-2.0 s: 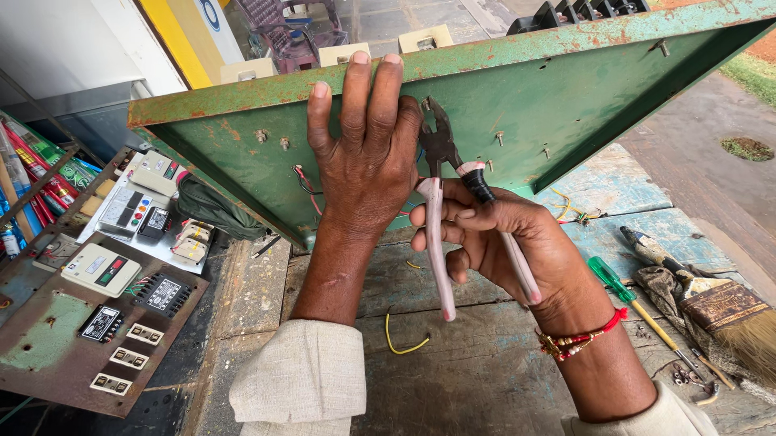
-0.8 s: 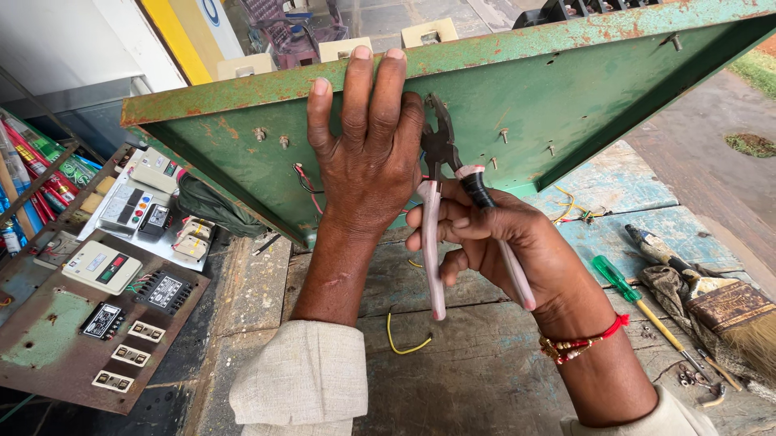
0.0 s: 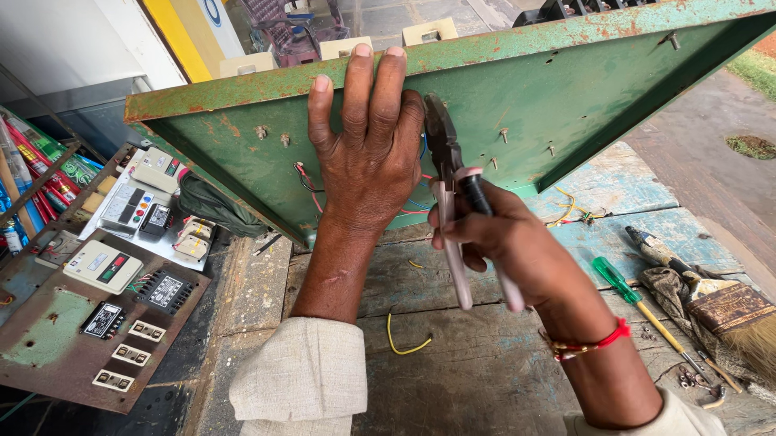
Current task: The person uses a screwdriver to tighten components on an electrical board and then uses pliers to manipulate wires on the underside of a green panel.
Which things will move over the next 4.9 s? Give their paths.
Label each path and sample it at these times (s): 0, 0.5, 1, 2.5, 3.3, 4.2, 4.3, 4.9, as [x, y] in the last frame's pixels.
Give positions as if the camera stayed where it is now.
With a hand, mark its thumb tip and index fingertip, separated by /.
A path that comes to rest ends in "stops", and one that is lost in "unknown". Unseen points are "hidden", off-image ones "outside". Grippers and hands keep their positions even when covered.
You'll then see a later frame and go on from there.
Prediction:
right hand: [453, 228]/[438, 195] [483, 217]/[427, 187] [489, 220]/[426, 191] [449, 237]/[448, 215] [477, 233]/[432, 193] [443, 235]/[438, 208] [441, 238]/[437, 214] [474, 227]/[431, 193]

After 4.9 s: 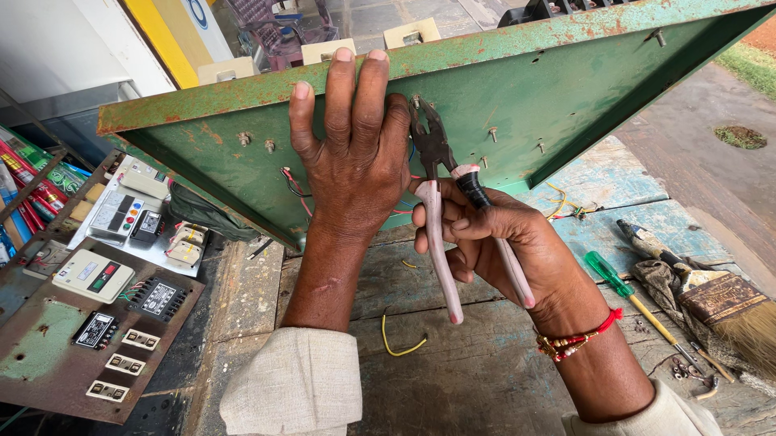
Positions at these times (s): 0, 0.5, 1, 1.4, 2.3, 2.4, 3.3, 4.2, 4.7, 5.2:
pink-handled pliers: [445, 182] [441, 184] [444, 183] [438, 184] [455, 294] [455, 295] [458, 309] stops
left hand: [385, 114]/[389, 110] [386, 119]/[392, 112] [385, 117]/[388, 111] [388, 118]/[392, 115] [388, 117]/[389, 120] [397, 118]/[389, 119] [398, 127]/[412, 105] [399, 134]/[411, 107] [396, 132]/[402, 115] [383, 131]/[394, 119]
right hand: [464, 226]/[421, 192] [445, 235]/[421, 209] [441, 235]/[421, 192] [457, 227]/[415, 190] [456, 317]/[466, 295] [451, 313]/[460, 291] [443, 111]/[433, 124] [455, 111]/[425, 128] [458, 109]/[426, 124] [461, 106]/[427, 126]

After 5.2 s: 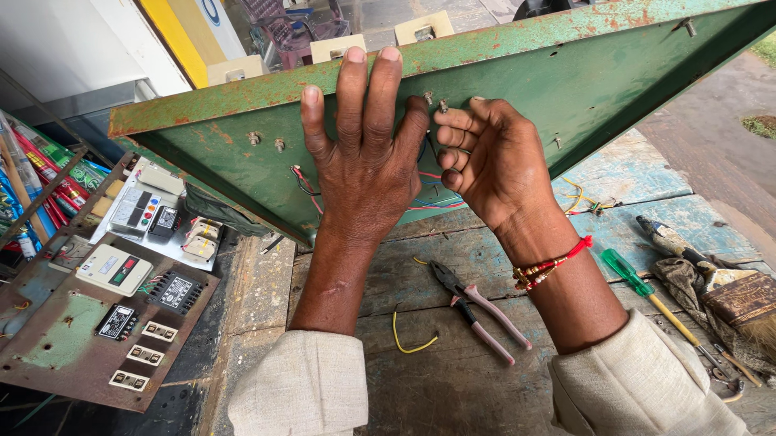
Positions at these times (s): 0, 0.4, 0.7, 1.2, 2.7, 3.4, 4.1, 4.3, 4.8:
left hand: [397, 123]/[408, 111] [392, 123]/[403, 129] [395, 124]/[403, 122] [394, 124]/[402, 122] [396, 126]/[400, 123] [403, 134]/[411, 128] [397, 141]/[415, 133] [396, 139]/[413, 134] [390, 143]/[413, 134]
right hand: [476, 98]/[441, 118] [476, 105]/[442, 119] [469, 100]/[435, 119] [456, 107]/[438, 119] [451, 110]/[438, 124] [446, 113]/[436, 134] [462, 117]/[431, 138] [454, 111]/[429, 137] [450, 112]/[425, 143]

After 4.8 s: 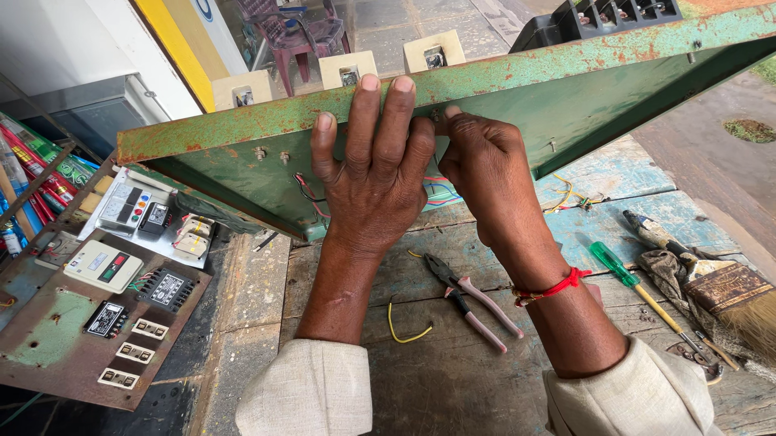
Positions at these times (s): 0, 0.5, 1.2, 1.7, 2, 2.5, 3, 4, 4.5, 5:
rusty green metal panel: [445, 130] [445, 130] [442, 131] [444, 131] [446, 130] [448, 131] [445, 130] [414, 141] [421, 153] [424, 147]
left hand: [393, 139]/[416, 130] [397, 138]/[416, 130] [398, 138]/[415, 132] [395, 137]/[412, 136] [398, 138]/[414, 132] [408, 139]/[416, 139] [411, 137]/[413, 144] [382, 148]/[392, 143] [386, 159]/[395, 126] [390, 159]/[407, 140]
right hand: [453, 109]/[427, 140] [450, 113]/[433, 147] [477, 116]/[442, 137] [479, 119]/[443, 135] [468, 111]/[438, 126] [452, 112]/[432, 133] [449, 111]/[437, 133] [441, 266]/[454, 277] [597, 297]/[587, 299] [562, 290]/[570, 285]

